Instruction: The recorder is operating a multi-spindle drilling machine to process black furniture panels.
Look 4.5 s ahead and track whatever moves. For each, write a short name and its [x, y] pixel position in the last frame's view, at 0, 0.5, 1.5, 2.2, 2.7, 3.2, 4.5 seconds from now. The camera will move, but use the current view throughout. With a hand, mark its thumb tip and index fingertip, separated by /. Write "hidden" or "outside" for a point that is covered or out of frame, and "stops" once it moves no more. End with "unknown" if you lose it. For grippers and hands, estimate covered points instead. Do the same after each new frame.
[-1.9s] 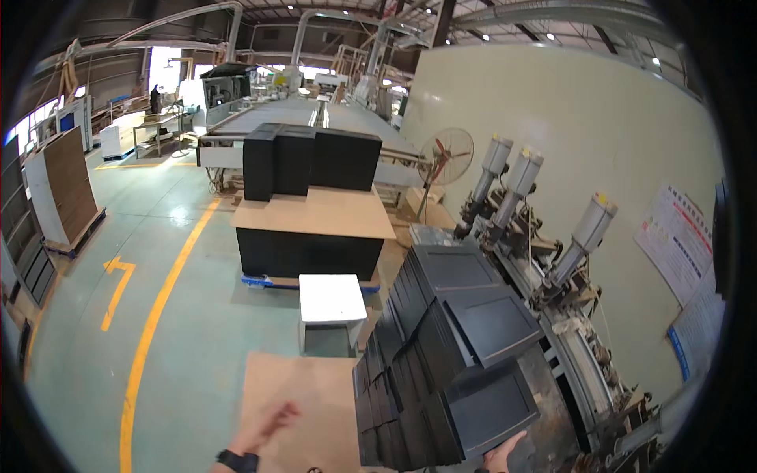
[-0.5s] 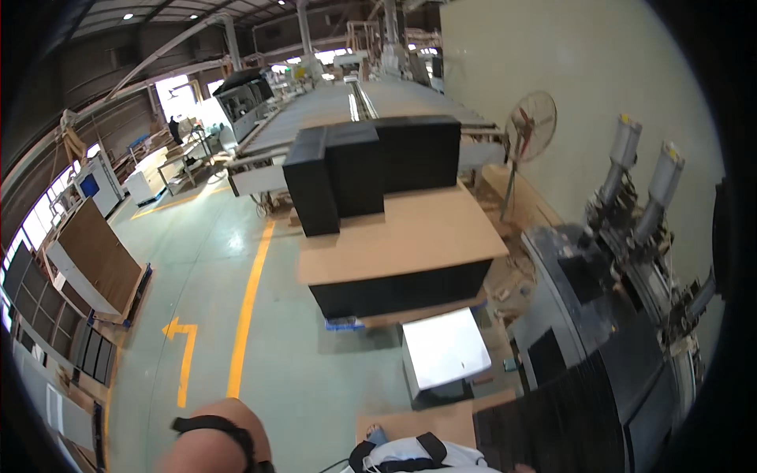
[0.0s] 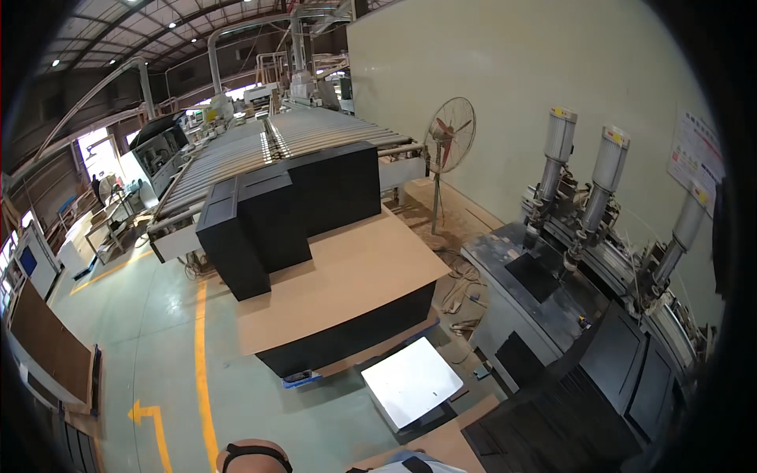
black furniture panel: [532, 277] [532, 277] [532, 277] [532, 277] [532, 277] [532, 277] [495, 273]
left hand: outside [450, 423]/[498, 386] [381, 242]/[392, 241] [395, 290]/[395, 294] [510, 288]/[509, 282] [524, 305]/[532, 290] [482, 286]/[492, 286]
right hand: outside [494, 457]/[490, 461] [515, 392]/[513, 393] [530, 319]/[542, 320] [528, 321]/[541, 321] [541, 319]/[549, 317] [580, 318]/[581, 308]

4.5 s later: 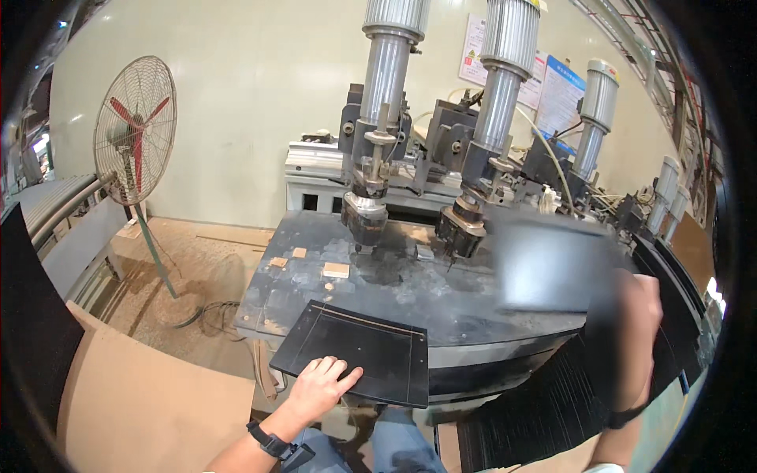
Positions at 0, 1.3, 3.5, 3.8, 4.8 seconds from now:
black furniture panel: [355, 352] [187, 440] [71, 439] stops
black furniture panel: [554, 265] hidden [390, 288] [390, 288] [92, 421]
black furniture panel: hidden hidden hidden [617, 251] [397, 282]
left hand: [338, 385]/[357, 372] outside/[184, 461] [188, 365]/[181, 342] [389, 328]/[384, 308] [111, 446]/[105, 429]

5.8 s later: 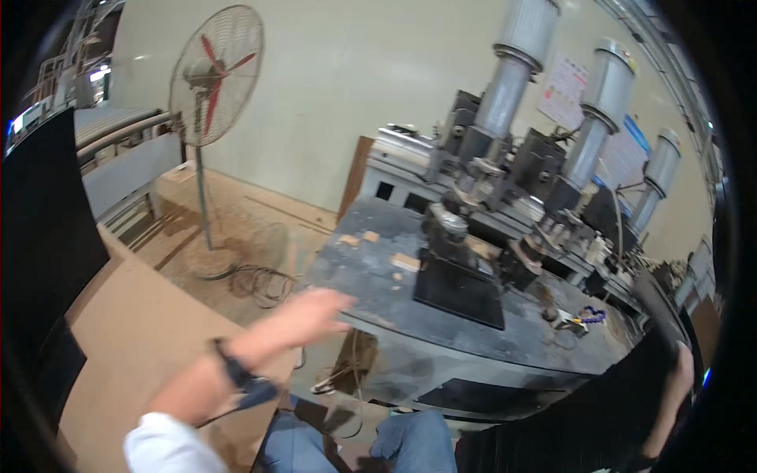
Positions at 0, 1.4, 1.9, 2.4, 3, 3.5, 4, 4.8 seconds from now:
black furniture panel: [460, 290] [50, 379] [47, 376] [47, 376] [47, 376] hidden hidden hidden
black furniture panel: [660, 313] [452, 291] [452, 291] [436, 299] [82, 373] [47, 373] [65, 386] [65, 386]
black furniture panel: hidden hidden hidden [499, 324] [456, 285] [454, 290] [454, 290] [305, 403]
black furniture panel: hidden hidden hidden hidden hidden hidden [667, 336] [455, 289]
left hand: [330, 332]/[333, 303] [69, 414]/[52, 392] [108, 338]/[97, 308] [465, 357]/[472, 328] [90, 405]/[86, 386] [70, 401]/[50, 382] [305, 325]/[304, 300] [251, 429]/[260, 422]

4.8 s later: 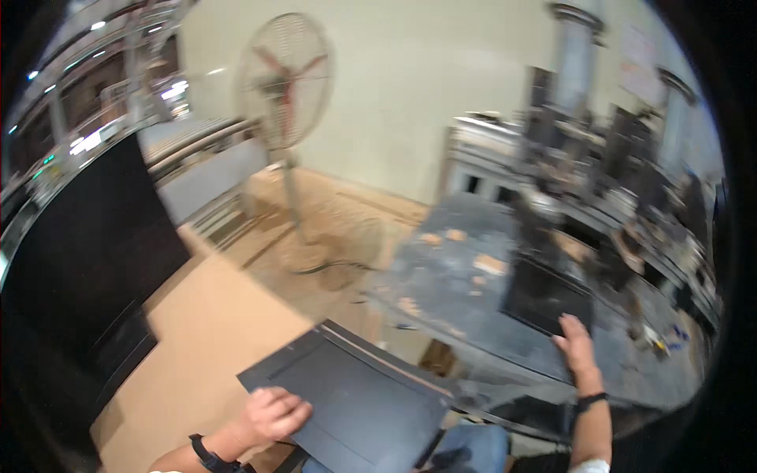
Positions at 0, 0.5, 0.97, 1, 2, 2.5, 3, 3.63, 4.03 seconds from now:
black furniture panel: [352, 400] [122, 337] [121, 337] [120, 337] [114, 338] hidden hidden hidden hidden
black furniture panel: [548, 299] [549, 300] [549, 300] [549, 300] [307, 386] [120, 334] stops
black furniture panel: hidden hidden hidden hidden [541, 293] [549, 304] [549, 304] [516, 371] [251, 367]
black furniture panel: hidden hidden hidden hidden hidden hidden hidden [573, 322] [543, 298]
left hand: [297, 413]/[307, 408] [126, 364]/[118, 348] [158, 319]/[148, 299] [181, 315]/[173, 293] [261, 404]/[270, 397] [129, 364]/[118, 343] [190, 296]/[186, 278] [486, 387]/[501, 373] [223, 390]/[229, 379]
right hand: [558, 343]/[565, 321] [592, 314]/[597, 286] unknown

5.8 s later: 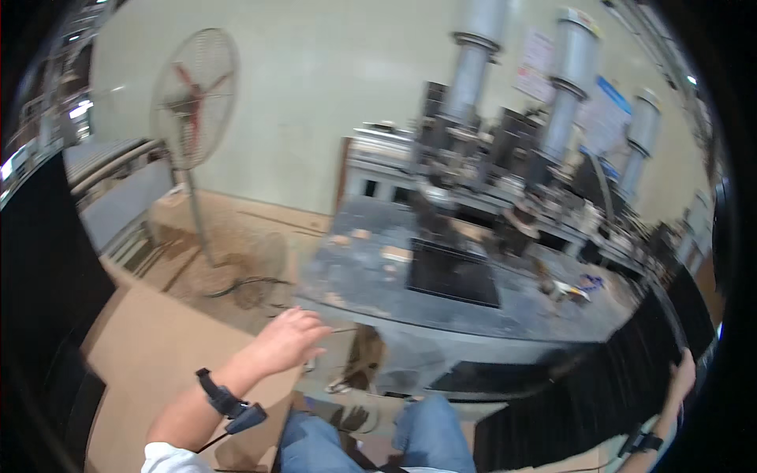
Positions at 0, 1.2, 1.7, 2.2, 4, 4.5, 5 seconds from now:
black furniture panel: [453, 273] [167, 396] [59, 386] [62, 394] hidden hidden hidden
black furniture panel: hidden [452, 270] [452, 279] [452, 279] [66, 377] [75, 385] [95, 401]
black furniture panel: hidden hidden hidden hidden [458, 277] [458, 277] [421, 358]
black furniture panel: hidden hidden hidden hidden hidden [616, 310] [458, 289]
left hand: [318, 355]/[323, 332] [169, 437]/[167, 417] [86, 404]/[71, 387] [127, 361]/[118, 333] [66, 418]/[54, 403] [424, 319]/[425, 296] [380, 390]/[399, 377]

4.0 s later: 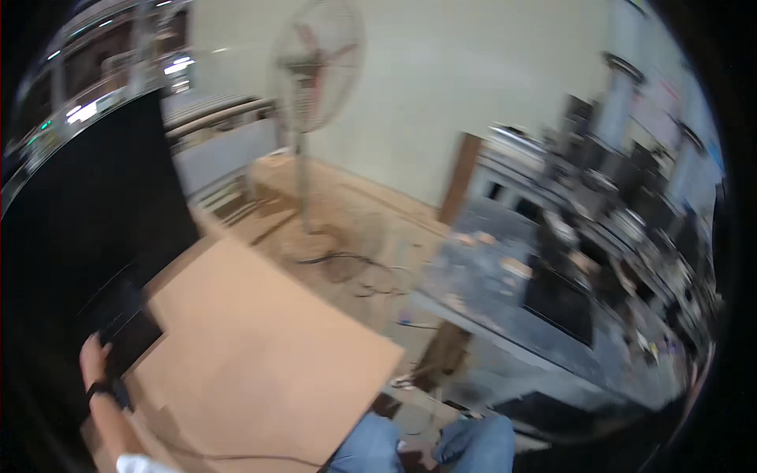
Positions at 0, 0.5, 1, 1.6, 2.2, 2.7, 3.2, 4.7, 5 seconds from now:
black furniture panel: [118, 317] [128, 332] [156, 368] hidden hidden hidden hidden hidden hidden
black furniture panel: [559, 303] [559, 303] [515, 378] [101, 325] hidden hidden [147, 362] hidden hidden
black furniture panel: hidden [679, 372] [551, 314] [544, 292] [541, 300] [535, 299] [427, 391] hidden [137, 374]
black furniture panel: hidden hidden hidden hidden hidden [643, 352] [550, 302] [546, 296] [525, 362]
black furniture panel: hidden hidden hidden hidden hidden hidden hidden [624, 358] [562, 317]
left hand: [104, 354]/[94, 337] [521, 338]/[527, 315] [463, 401]/[485, 393] [107, 360]/[104, 340] unknown

